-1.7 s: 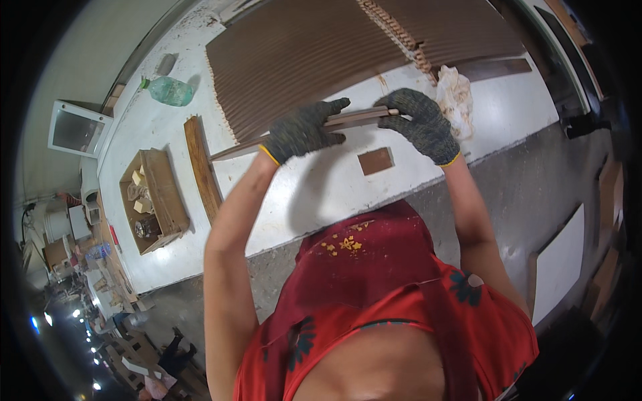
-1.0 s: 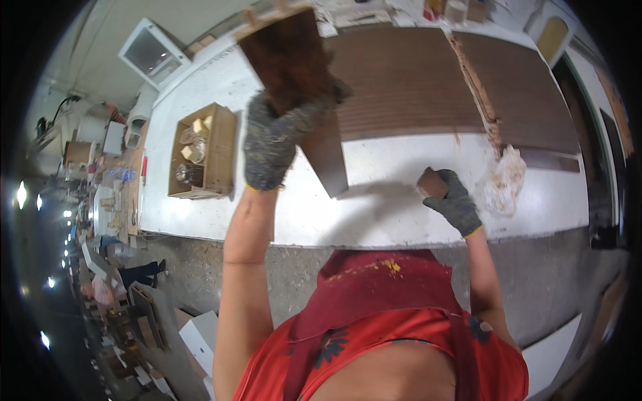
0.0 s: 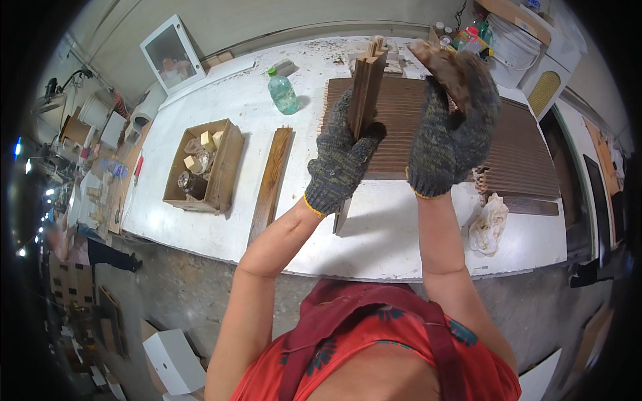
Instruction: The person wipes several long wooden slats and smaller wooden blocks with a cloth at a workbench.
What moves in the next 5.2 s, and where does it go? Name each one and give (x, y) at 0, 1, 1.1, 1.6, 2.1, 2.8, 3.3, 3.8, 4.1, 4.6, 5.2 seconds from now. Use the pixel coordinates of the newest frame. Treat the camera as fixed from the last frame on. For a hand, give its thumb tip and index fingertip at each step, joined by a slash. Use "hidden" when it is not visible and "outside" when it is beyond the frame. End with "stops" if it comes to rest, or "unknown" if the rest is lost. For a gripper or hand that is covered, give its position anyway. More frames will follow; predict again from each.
brown sanding pad: (441, 70) (395, 60) (410, 59) (400, 61) (304, 115) (309, 99) (235, 126) (328, 223) (339, 205) (337, 208) (335, 211)
long brown wooden slat with dowels: (359, 125) (352, 127) (353, 125) (344, 141) (312, 158) (293, 159) (295, 177) (251, 163) (255, 158) (297, 135) (286, 148)
left hand: (382, 134)/(359, 98) (372, 141)/(357, 114) (374, 142)/(358, 114) (356, 145)/(342, 116) (286, 136)/(315, 126) (275, 130)/(296, 121) (277, 128)/(277, 103) (196, 128)/(226, 105) (200, 128)/(233, 102) (269, 105)/(266, 91) (232, 108)/(232, 96)
right hand: (434, 82)/(453, 55) (394, 78)/(404, 58) (409, 80)/(423, 61) (399, 72)/(407, 51) (342, 163)/(339, 109) (332, 110)/(339, 70) (262, 157)/(248, 120) (340, 234)/(332, 226) (354, 210)/(349, 200) (261, 78)/(247, 52) (346, 220)/(342, 213)

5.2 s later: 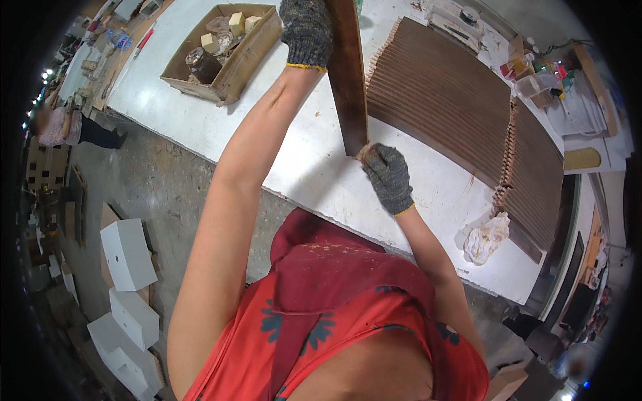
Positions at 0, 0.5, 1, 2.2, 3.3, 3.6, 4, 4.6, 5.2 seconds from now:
brown sanding pad: (366, 152) (376, 191) (436, 212) (432, 234) (409, 201) (418, 221) (397, 211) (347, 213) (478, 112)
long brown wooden slat with dowels: (347, 60) (365, 90) (404, 139) (418, 159) (399, 122) (393, 133) (393, 130) (382, 134) (367, 171)
left hand: outside (371, 85)/(365, 80) (400, 115)/(407, 117) (425, 140)/(427, 141) (405, 119)/(410, 122) (404, 116)/(405, 121) (403, 119)/(407, 122) (386, 129)/(404, 134) (344, 181)/(354, 196)
right hand: (368, 164)/(367, 155) (377, 196)/(379, 185) (448, 217)/(435, 200) (427, 247)/(439, 233) (398, 227)/(407, 209) (409, 237)/(410, 225) (392, 236)/(396, 217) (352, 237)/(341, 221) (476, 119)/(480, 112)

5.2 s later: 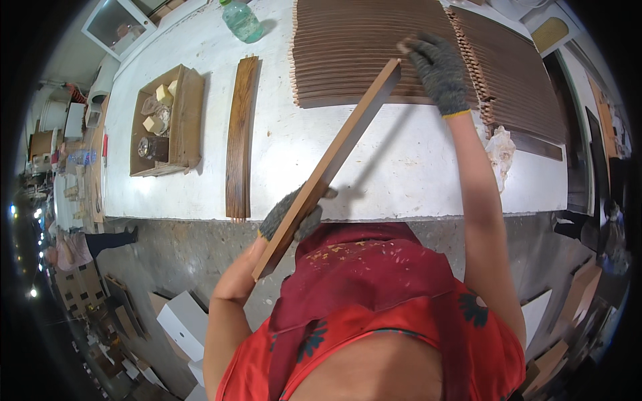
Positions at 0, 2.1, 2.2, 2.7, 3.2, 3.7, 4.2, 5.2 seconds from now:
brown sanding pad: (406, 45) (459, 118) (459, 118) (473, 119) (462, 101) (433, 56) (454, 43) outside
long brown wooden slat with dowels: (329, 165) (232, 130) stops
long brown wooden slat with dowels: hidden (384, 100) (384, 100) (399, 77) (344, 76) (317, 58) (316, 49) (305, 70)
left hand: (310, 188)/(331, 194) (322, 124)/(303, 97) (335, 123)/(320, 93) (410, 96)/(408, 60) (372, 111)/(353, 56) (366, 120)/(324, 37) (354, 82)/(321, 38) (329, 99)/(300, 55)
right hand: (408, 52)/(408, 43) (474, 119)/(470, 105) (475, 119)/(469, 106) (476, 136)/(484, 96) (435, 144)/(484, 110) (451, 71)/(447, 41) (432, 91)/(471, 50) (376, 23)/outside

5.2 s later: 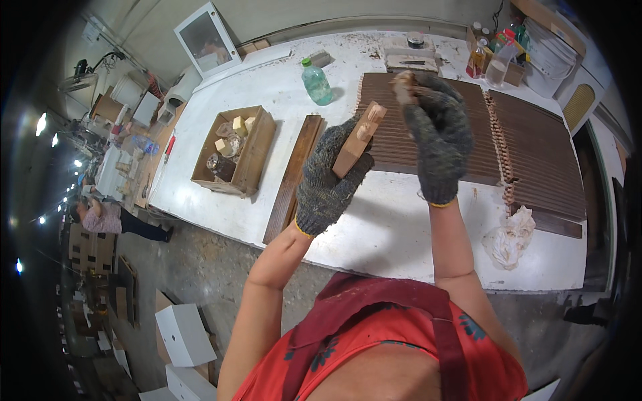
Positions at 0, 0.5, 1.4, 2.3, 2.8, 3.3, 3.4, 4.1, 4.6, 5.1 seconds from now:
brown sanding pad: (404, 88) (323, 202) (269, 112) (404, 176) (400, 180) (397, 184) (404, 198) (413, 243) (431, 223) (400, 233)
long brown wooden slat with dowels: (358, 140) (345, 124) (368, 188) (330, 142) (355, 119) (350, 129) (351, 134) (394, 162) (400, 175) (405, 171)
left hand: (369, 164)/(355, 128) (352, 152)/(334, 110) (307, 132)/(304, 107) (257, 117)/(267, 99) (323, 95)/(318, 78) (297, 74)/(301, 68) (292, 76)/(296, 71) (395, 165)/(397, 165) (395, 171)/(404, 173) (402, 174)/(409, 174)
right hand: (402, 114)/(416, 96) (344, 227)/(348, 198) (295, 140)/(271, 114) (411, 190)/(409, 171) (326, 71)/(307, 45) (403, 193)/(397, 188) (411, 206)/(405, 200) (421, 247)/(415, 238) (431, 235)/(434, 221) (406, 248)/(397, 239)

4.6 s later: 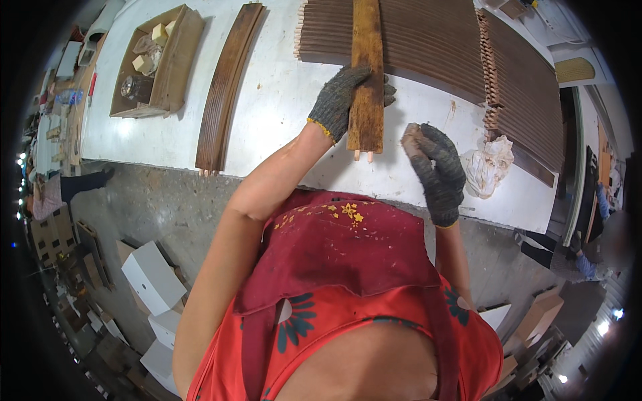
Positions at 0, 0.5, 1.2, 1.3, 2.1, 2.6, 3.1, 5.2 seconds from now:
brown sanding pad: (411, 138) (371, 148) (394, 131) (369, 124) (397, 139) (306, 154) (324, 136) (474, 116)
long brown wooden slat with dowels: (367, 72) (366, 70) (356, 65) (352, 64) (305, 56) (295, 81) (268, 96) (279, 35)
left hand: (365, 68)/(376, 70) (375, 72)/(383, 73) (343, 52)/(365, 59) (368, 79)/(365, 65) (291, 62)/(329, 62) (277, 107)/(311, 115) (246, 154)/(266, 152) (304, 101)/(279, 63)
right hand: (410, 154)/(416, 138) (379, 168)/(368, 156) (385, 152)/(397, 130) (366, 149)/(373, 128) (394, 152)/(403, 139) (320, 178)/(309, 160) (329, 157)/(327, 135) (487, 125)/(484, 112)

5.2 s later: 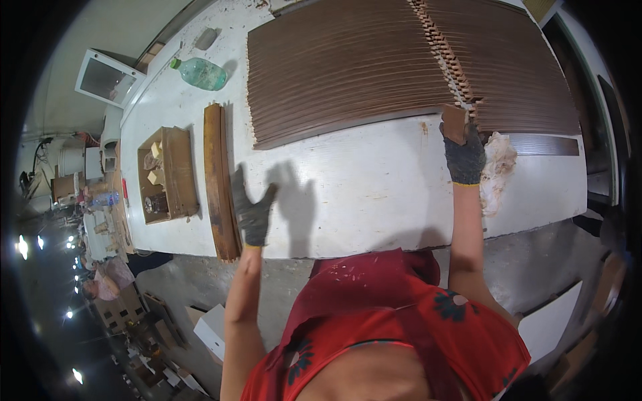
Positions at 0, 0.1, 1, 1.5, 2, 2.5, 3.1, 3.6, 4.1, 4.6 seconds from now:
brown sanding pad: (454, 123) (457, 131) (311, 151) (375, 115) (337, 143) (345, 88) (327, 92) (95, 141) (291, 187) (213, 84)
long brown wooden slat with dowels: (346, 123) (353, 127) (290, 127) (275, 115) (318, 103) (317, 143) (230, 117) (225, 159) (190, 142) (213, 109)
left hand: (277, 189)/(243, 167) (319, 170)/(291, 131) (300, 174)/(274, 110) (280, 149)/(248, 85) (321, 144)/(310, 85) (317, 168)/(304, 121) (143, 121)/(171, 63) (112, 142)/(122, 93) (87, 148)/(102, 112) (147, 103)/(148, 84)
right hand: (470, 127)/(464, 112) (449, 136)/(459, 121) (303, 182)/(320, 162) (393, 123)/(390, 98) (321, 178)/(357, 150) (353, 109)/(365, 87) (341, 121)/(344, 61) (138, 163)/(90, 158) (298, 196)/(292, 191) (229, 106)/(214, 76)

